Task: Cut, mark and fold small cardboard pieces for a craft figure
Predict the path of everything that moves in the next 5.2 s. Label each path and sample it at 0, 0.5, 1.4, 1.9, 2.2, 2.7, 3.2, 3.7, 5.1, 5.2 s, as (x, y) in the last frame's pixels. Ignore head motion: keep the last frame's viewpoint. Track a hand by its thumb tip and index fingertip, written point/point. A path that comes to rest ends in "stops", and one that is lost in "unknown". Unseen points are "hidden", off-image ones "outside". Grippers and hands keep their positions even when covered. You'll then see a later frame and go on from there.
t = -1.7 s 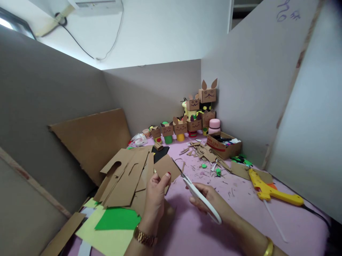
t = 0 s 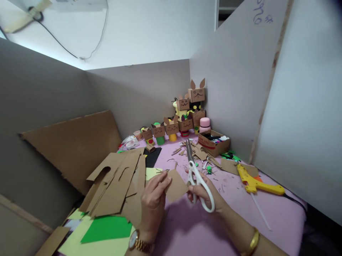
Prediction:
white-handled scissors: (195, 173) (194, 177) (178, 195) (179, 194) (179, 193) (181, 193) (181, 193) (193, 176) (179, 196) (176, 199)
small cardboard square: (176, 185) (173, 180) (149, 174) (152, 174) (153, 174) (157, 175) (157, 175) (172, 187) (149, 180) (144, 179)
left hand: (164, 186)/(173, 179) (178, 183)/(177, 181) (156, 176)/(154, 172) (158, 176)/(156, 170) (159, 177)/(157, 171) (163, 178)/(162, 173) (162, 178)/(161, 174) (177, 191)/(176, 184) (153, 175)/(149, 172) (148, 174)/(144, 171)
right hand: (187, 187)/(187, 174) (184, 188)/(188, 172) (174, 210)/(171, 192) (173, 210)/(170, 193) (172, 209)/(171, 193) (174, 207)/(172, 192) (174, 205)/(172, 191) (185, 182)/(186, 172) (175, 213)/(172, 194) (174, 218)/(170, 199)

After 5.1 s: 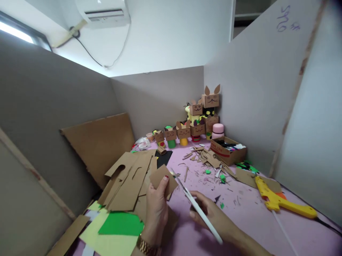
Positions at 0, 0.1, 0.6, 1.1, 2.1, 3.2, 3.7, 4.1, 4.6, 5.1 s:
small cardboard square: (163, 181) (159, 179) (160, 179) (160, 180) (161, 179) (161, 179) (165, 180) (168, 182) stops
left hand: (168, 176)/(163, 172) (163, 174)/(159, 171) (165, 176)/(160, 171) (164, 176)/(160, 170) (165, 175)/(161, 172) (165, 175)/(160, 170) (170, 177)/(165, 172) (171, 178)/(167, 172) (173, 178)/(168, 172) (175, 179)/(169, 172)
right hand: (188, 216)/(185, 197) (187, 222)/(183, 202) (186, 220)/(182, 202) (187, 219)/(183, 200) (190, 217)/(185, 196) (191, 214)/(187, 199) (191, 211)/(188, 192) (192, 210)/(189, 192) stops

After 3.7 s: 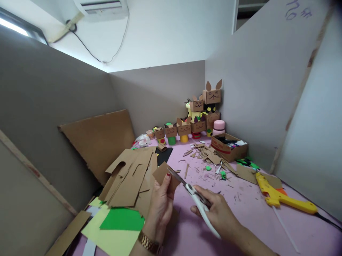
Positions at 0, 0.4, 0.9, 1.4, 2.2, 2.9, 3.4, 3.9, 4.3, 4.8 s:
white-handled scissors: (193, 195) (193, 193) (194, 192) (195, 192) (196, 191) (197, 191) (198, 191) (207, 182) (211, 179) (206, 182)
small cardboard square: (166, 176) (168, 178) (170, 179) (171, 179) (172, 179) (174, 180) (175, 180) (183, 182) (191, 182) (185, 180)
left hand: (171, 174)/(166, 169) (172, 174)/(168, 168) (174, 175)/(168, 168) (176, 175)/(170, 169) (177, 176)/(171, 169) (178, 177)/(173, 171) (180, 177)/(174, 172) (184, 180)/(182, 178) (194, 186)/(189, 172) (182, 179)/(182, 172)
right hand: (192, 207)/(189, 188) (193, 206)/(190, 188) (194, 205)/(190, 186) (196, 206)/(192, 188) (198, 204)/(192, 188) (199, 202)/(193, 186) (197, 204)/(193, 192) (200, 188)/(199, 178) (201, 186)/(201, 175) (211, 191)/(208, 177)

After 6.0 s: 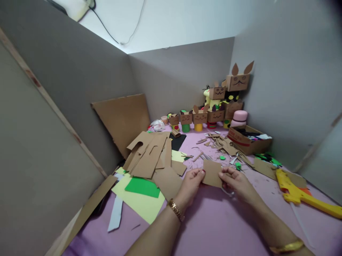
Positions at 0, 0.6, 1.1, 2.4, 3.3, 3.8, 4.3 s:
small cardboard square: (213, 174) (211, 174) (211, 174) (208, 176) (207, 178) stops
stack of slotted cardboard sheets: (149, 154) (149, 154) (148, 148) (149, 148) (150, 146) (150, 147) hidden
green paper sheet: (143, 187) (143, 187) (135, 181) (134, 187) stops
left hand: (207, 170)/(212, 176) (170, 194)/(176, 182) (169, 181)/(170, 163) (170, 194)/(173, 186) (135, 152)/(138, 152) (138, 156)/(140, 156) unknown
right hand: (216, 173)/(220, 174) (216, 173)/(220, 175) (215, 173)/(218, 174) (213, 176)/(215, 177) (211, 178)/(212, 178) stops

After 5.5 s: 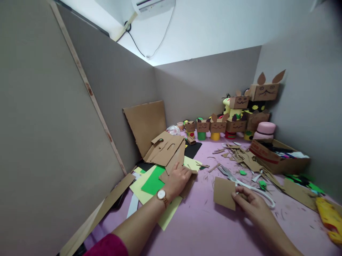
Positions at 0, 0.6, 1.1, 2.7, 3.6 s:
small cardboard square: (224, 193) (217, 213) (209, 209) hidden hidden
pale yellow paper sheet: (150, 199) (150, 199) (163, 203) (160, 190) (167, 208)
green paper sheet: (153, 182) (153, 182) (155, 188) (158, 179) (164, 181)
irregular cardboard offcut: (184, 185) (178, 182) (178, 182) (178, 182) (181, 176)
left hand: (192, 176)/(195, 178) (146, 206)/(143, 194) (151, 197)/(152, 193) unknown
right hand: (230, 192)/(232, 193) (222, 207)/(222, 211) (206, 214)/(201, 194) (184, 196)/(176, 195) (192, 183)/(186, 179)

